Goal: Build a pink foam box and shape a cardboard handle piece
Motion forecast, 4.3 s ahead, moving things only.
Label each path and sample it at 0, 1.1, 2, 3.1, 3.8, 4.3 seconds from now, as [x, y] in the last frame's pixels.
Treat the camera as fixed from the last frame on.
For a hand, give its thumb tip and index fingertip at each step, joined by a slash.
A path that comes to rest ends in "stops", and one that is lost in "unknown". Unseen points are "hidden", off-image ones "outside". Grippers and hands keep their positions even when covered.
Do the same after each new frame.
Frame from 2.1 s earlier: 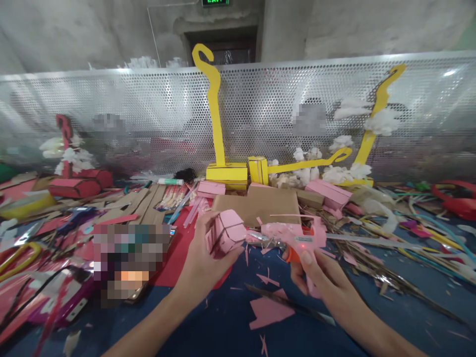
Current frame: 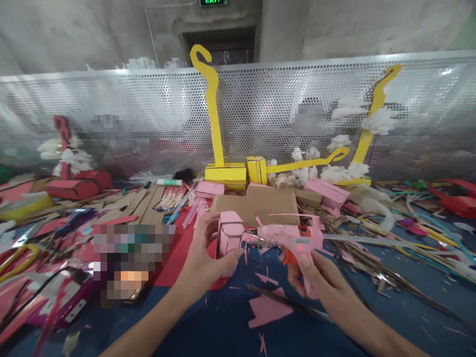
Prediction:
pink foam-covered box: [231, 241] [232, 250] [235, 254] [236, 258] stops
pink hot glue gun: [296, 241] [300, 242] [298, 241] hidden [296, 253] [299, 252]
left hand: [238, 248]/[224, 217] [236, 248]/[225, 218] [239, 252]/[230, 221] stops

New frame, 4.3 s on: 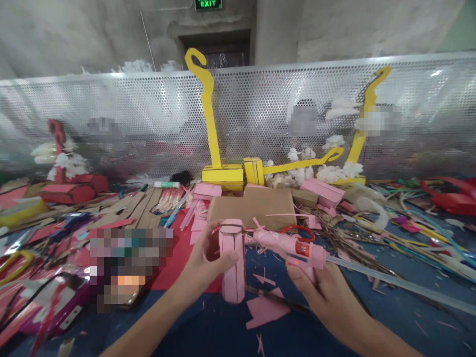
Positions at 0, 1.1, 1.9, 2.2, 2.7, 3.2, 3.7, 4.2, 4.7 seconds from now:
left hand: [236, 251]/[229, 224] [237, 251]/[229, 224] [233, 241]/[227, 221] [234, 241]/[228, 220] [236, 244]/[229, 223] [237, 245]/[231, 223] stops
right hand: [287, 265]/[302, 289] [287, 264]/[293, 278] [286, 268]/[288, 280] [286, 267]/[286, 273] [286, 268]/[282, 271] [286, 268]/[282, 274] [287, 270]/[278, 267] unknown

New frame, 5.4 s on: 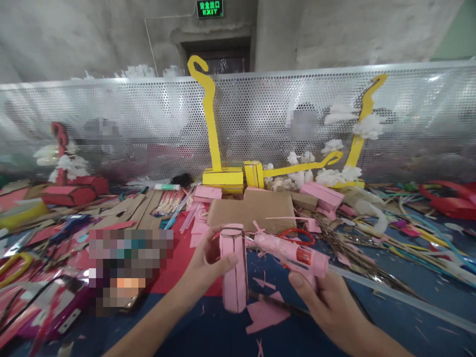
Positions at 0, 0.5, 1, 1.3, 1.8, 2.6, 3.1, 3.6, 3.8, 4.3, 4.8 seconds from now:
pink foam-covered box: [234, 268] [234, 268] [234, 269] [235, 271] [233, 278] [231, 278] [231, 282] [229, 278] [228, 277] [225, 284] [227, 290]
left hand: [238, 251]/[231, 228] [239, 252]/[233, 229] [239, 253]/[234, 231] [236, 249]/[232, 228] [233, 249]/[232, 233] [228, 242]/[229, 235] [230, 247]/[230, 239] [229, 242]/[230, 239] [228, 242]/[232, 240] [225, 243]/[239, 257] [226, 247]/[248, 260]
right hand: [289, 272]/[289, 286] [289, 271]/[289, 287] [288, 272]/[284, 278] [292, 267]/[299, 291] [293, 266]/[305, 294] [290, 268]/[305, 297] [291, 265]/[305, 293] [288, 267]/[306, 297] [289, 270]/[306, 298] [291, 272]/[300, 301] [296, 263]/[305, 294]

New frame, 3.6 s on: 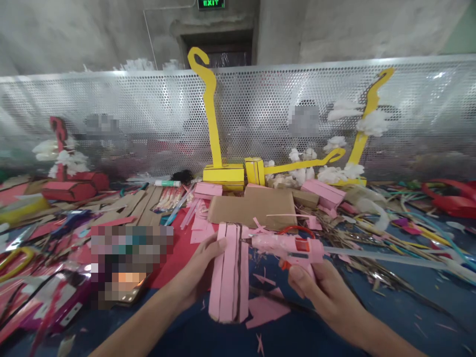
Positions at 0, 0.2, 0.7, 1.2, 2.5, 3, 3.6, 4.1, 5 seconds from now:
pink foam-covered box: [230, 274] [229, 273] [225, 280] [227, 286] [234, 280] [234, 274] [232, 267] [231, 265] [228, 263]
pink hot glue gun: [295, 249] [294, 249] [294, 252] [298, 246] [302, 248] [302, 247] [299, 244] [297, 245] [303, 235]
left hand: [229, 239]/[231, 236] [228, 238]/[232, 237] [226, 240]/[239, 253] [227, 243]/[248, 256] [237, 257]/[243, 236] [242, 261]/[242, 229] [240, 259]/[236, 226] [237, 253]/[233, 224] [233, 247]/[230, 222]
right hand: [289, 264]/[307, 293] [290, 267]/[306, 295] [292, 268]/[300, 298] [297, 260]/[306, 290] [296, 264]/[303, 298] [299, 263]/[302, 295] [298, 260]/[295, 289] [298, 260]/[295, 287] [301, 249]/[303, 278]

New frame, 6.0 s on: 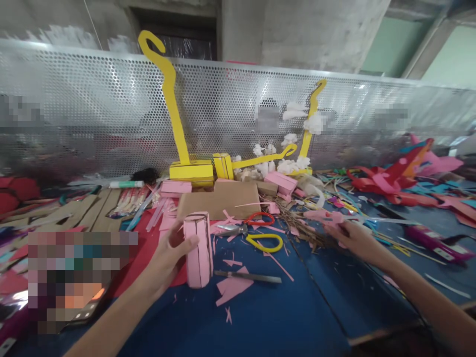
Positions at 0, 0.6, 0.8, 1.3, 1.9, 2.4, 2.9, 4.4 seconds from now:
pink foam-covered box: [198, 250] [197, 250] [195, 249] [199, 253] [205, 256] [201, 253] [201, 247] [211, 250]
left hand: [200, 235]/[195, 217] [200, 234]/[196, 217] [197, 232]/[192, 215] [206, 248]/[198, 220] [210, 261]/[202, 224] [208, 251]/[199, 222] [203, 237]/[192, 220] [211, 250]/[210, 225]
right hand: [325, 228]/[342, 236] [353, 246]/[358, 245] [289, 270]/[286, 267] [225, 237]/[225, 238] [226, 239]/[226, 246] [240, 220]/[240, 224] [242, 219]/[236, 221] [220, 241]/[223, 243]

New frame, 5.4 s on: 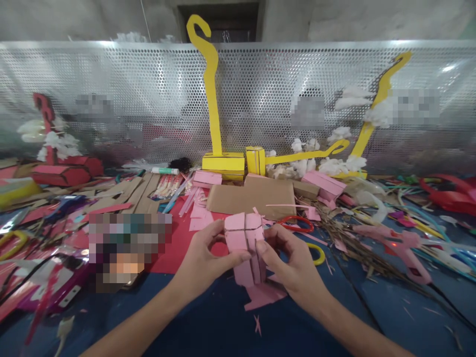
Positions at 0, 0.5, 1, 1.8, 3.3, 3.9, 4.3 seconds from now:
pink foam-covered box: [246, 248] [245, 241] [245, 237] [252, 234] [254, 233] [241, 233] [249, 234]
left hand: [249, 253]/[245, 224] [249, 254]/[244, 225] [250, 255]/[246, 225] [240, 242]/[247, 218] [239, 245]/[236, 205] [240, 236]/[241, 222] [245, 247]/[245, 225]
right hand: [259, 240]/[264, 249] [256, 245]/[254, 237] [256, 249]/[254, 229] [261, 249]/[261, 230] [261, 247]/[258, 233] [266, 234]/[263, 213] [253, 247]/[250, 230]

